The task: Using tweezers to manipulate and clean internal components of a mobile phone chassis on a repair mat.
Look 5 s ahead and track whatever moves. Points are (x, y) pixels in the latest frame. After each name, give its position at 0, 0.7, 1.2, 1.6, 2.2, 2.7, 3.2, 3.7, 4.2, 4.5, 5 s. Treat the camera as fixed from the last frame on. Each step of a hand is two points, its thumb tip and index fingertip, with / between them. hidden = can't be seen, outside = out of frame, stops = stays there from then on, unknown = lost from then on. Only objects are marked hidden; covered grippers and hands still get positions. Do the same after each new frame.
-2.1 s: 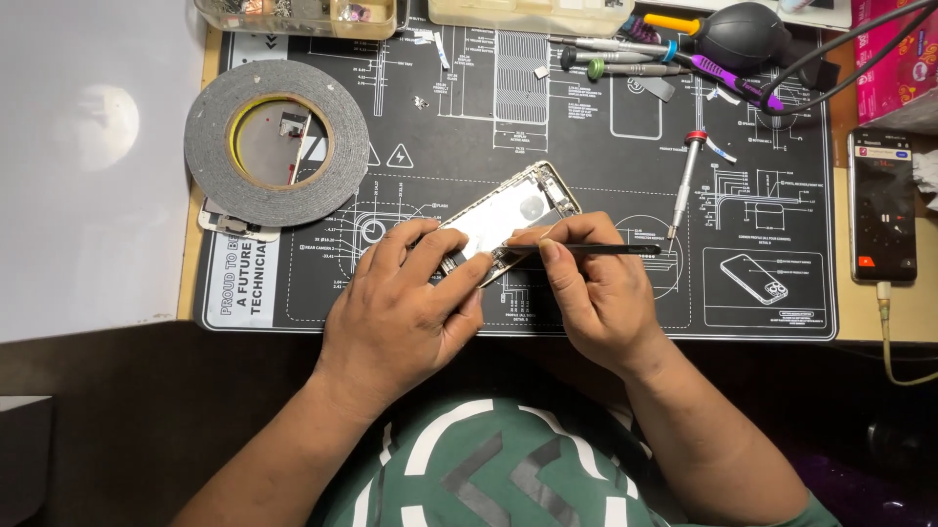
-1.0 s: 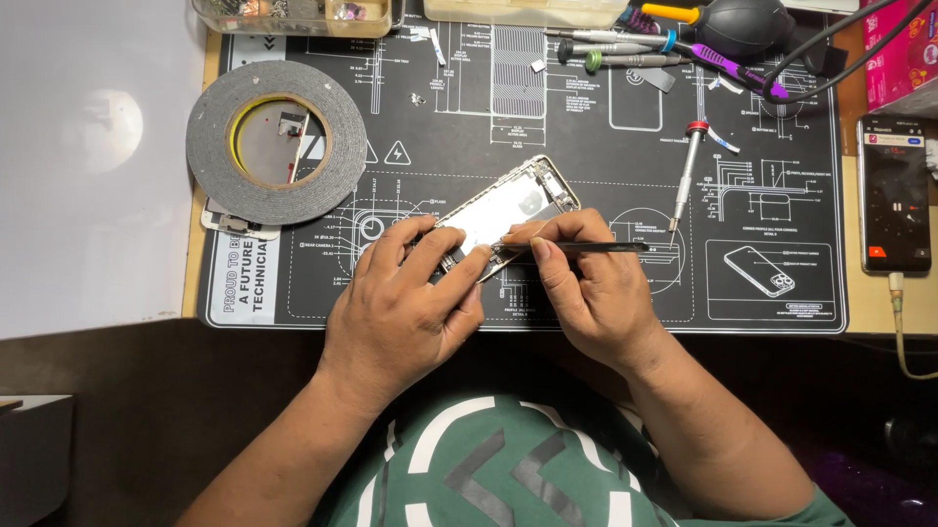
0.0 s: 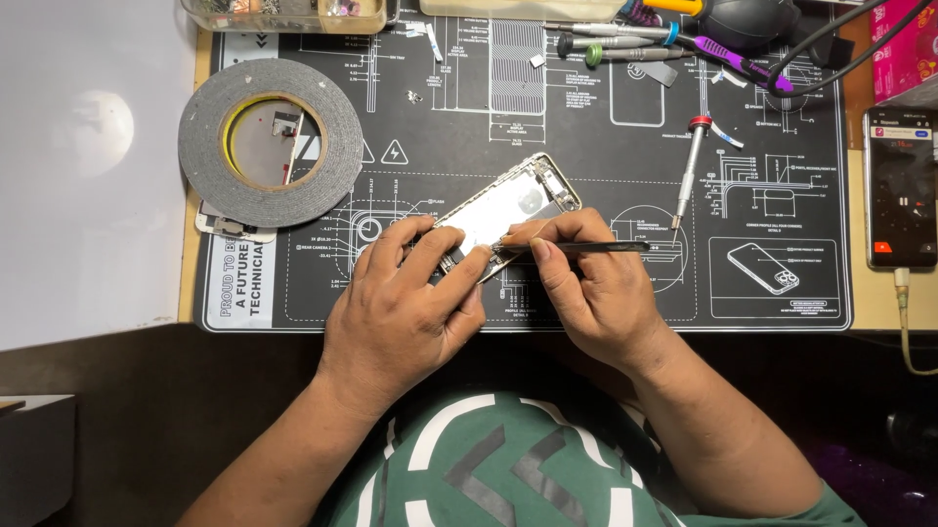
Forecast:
black tweezers: (572, 246) (573, 245) (571, 247) (570, 246) (569, 247) (570, 246) (569, 247) (595, 241) (575, 254) (566, 254) (565, 255)
right hand: (546, 245)/(524, 237) (546, 245)/(524, 237) (544, 246)/(522, 237) (543, 247)/(523, 239) (543, 247)/(521, 239) (545, 246)/(520, 238) (543, 245)/(521, 240) (567, 240)/(537, 233) (530, 254)/(529, 237) stops

